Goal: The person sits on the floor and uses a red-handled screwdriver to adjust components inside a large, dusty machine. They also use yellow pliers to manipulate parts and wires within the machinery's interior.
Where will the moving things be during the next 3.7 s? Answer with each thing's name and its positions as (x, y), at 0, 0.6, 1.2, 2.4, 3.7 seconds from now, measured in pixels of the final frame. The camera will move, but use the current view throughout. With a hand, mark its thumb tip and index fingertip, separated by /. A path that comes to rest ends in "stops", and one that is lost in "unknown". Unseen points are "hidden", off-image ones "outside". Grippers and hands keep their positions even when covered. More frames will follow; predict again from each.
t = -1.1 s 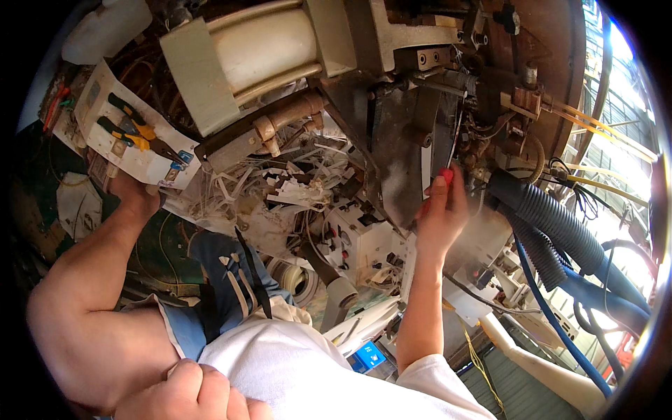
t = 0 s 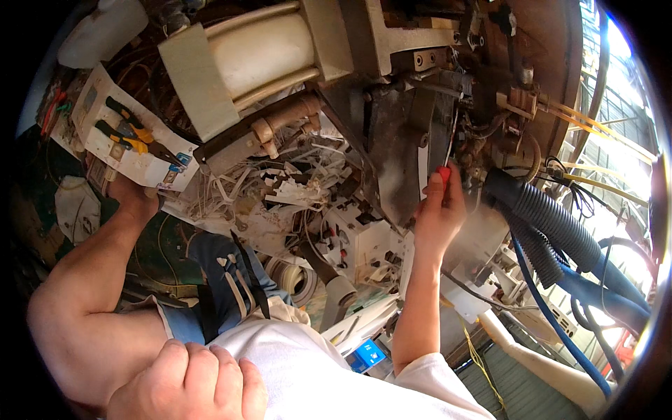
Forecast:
left hand: (228, 371)/(225, 367) (243, 410)/(236, 381) (244, 405)/(239, 385) (230, 373)/(230, 358) (240, 384)/(242, 353)
right hand: (436, 175)/(445, 164) (436, 176)/(444, 164) (434, 177)/(442, 167) (443, 174)/(439, 168) (447, 176)/(435, 189)

